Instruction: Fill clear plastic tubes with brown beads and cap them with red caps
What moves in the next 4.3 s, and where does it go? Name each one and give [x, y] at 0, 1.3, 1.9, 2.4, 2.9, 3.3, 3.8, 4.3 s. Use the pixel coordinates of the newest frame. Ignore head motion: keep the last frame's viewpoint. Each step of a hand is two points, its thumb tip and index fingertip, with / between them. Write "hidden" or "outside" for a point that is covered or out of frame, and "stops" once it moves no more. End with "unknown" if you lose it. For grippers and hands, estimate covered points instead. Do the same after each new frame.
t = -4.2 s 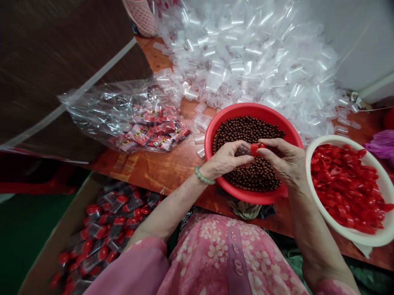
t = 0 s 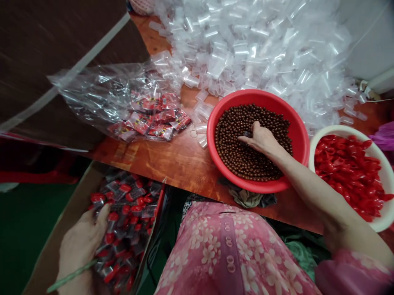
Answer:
clear plastic tube: [247, 135] [261, 145] [261, 152] stops
left hand: [118, 203]/[111, 210] [275, 159]/[270, 150] [267, 166]/[269, 158] [264, 163]/[268, 146] [267, 163]/[271, 153] [270, 166]/[275, 152] [271, 164]/[271, 149] [269, 160]/[265, 150]
right hand: [241, 137]/[252, 129] [264, 150]/[262, 141] [264, 161]/[267, 155] [273, 156]/[279, 152] [263, 160]/[255, 144] [271, 155]/[262, 147] [281, 153]/[280, 150] [320, 186]/[319, 185]

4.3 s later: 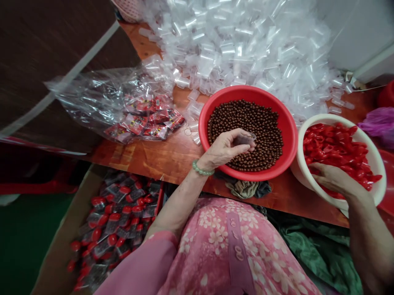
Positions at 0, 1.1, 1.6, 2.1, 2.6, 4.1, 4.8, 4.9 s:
red plastic cap: hidden hidden [254, 131] [247, 131] [249, 136] [248, 131] [244, 128] [243, 129]
left hand: [254, 147]/[251, 139] [254, 150]/[251, 142] [254, 150]/[252, 146] [250, 148]/[250, 147] [252, 149]/[250, 151] [246, 121]/[244, 135] [248, 135]/[247, 139] [250, 140]/[247, 140]
right hand: [310, 172]/[308, 171] [309, 172]/[308, 167] [250, 135]/[253, 127] [247, 135]/[248, 130] [249, 140]/[248, 139] [250, 138]/[255, 126] [231, 151]/[238, 116] [233, 151]/[236, 118]

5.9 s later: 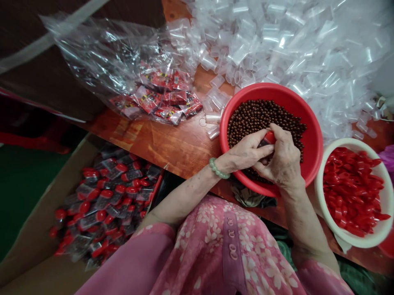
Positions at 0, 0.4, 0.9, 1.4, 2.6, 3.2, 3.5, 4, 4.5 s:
clear plastic tube: [265, 147] [265, 145] [265, 147] [266, 142] [274, 149] [271, 148] [273, 152] [267, 148] hidden
red plastic cap: [270, 137] [271, 135] [269, 138] [270, 133] [281, 139] [279, 134] [281, 140] [274, 135] hidden
left hand: [283, 148]/[275, 147] [283, 153]/[274, 145] [273, 152]/[278, 137] [279, 150]/[281, 130] [293, 156]/[289, 144] [287, 144]/[282, 147] [285, 150]/[283, 150] [281, 147]/[285, 142] unknown
right hand: [253, 154]/[270, 124] [257, 153]/[274, 125] [253, 154]/[268, 129] [252, 153]/[277, 121] [258, 153]/[284, 125] [258, 157]/[283, 124] [257, 159]/[282, 129] [253, 159]/[281, 124] [253, 155]/[253, 145]

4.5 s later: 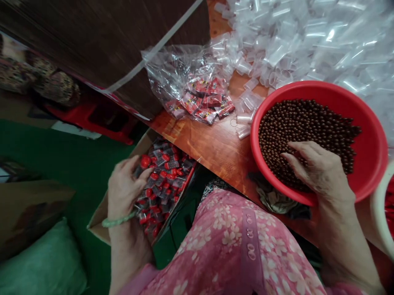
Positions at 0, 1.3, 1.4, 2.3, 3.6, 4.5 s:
clear plastic tube: hidden [280, 146] [286, 149] [287, 151] [300, 134] [306, 140]
right hand: [285, 155]/[285, 145] [276, 157]/[277, 138] [282, 158]/[283, 139] [287, 153]/[285, 148] [298, 147]/[292, 132] [310, 150]/[318, 133]

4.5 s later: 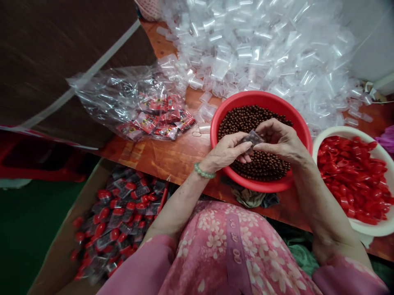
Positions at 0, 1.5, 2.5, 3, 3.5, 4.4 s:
clear plastic tube: [251, 141] [250, 142] [248, 139] [260, 143] [261, 150] [251, 149]
left hand: [259, 144]/[256, 145] [254, 154]/[255, 144] [256, 150]/[253, 144] [271, 156]/[269, 149] [267, 159]/[269, 153] [271, 158]/[256, 151]
right hand: [253, 150]/[258, 133] [263, 145]/[273, 139] [305, 143]/[307, 136] unknown

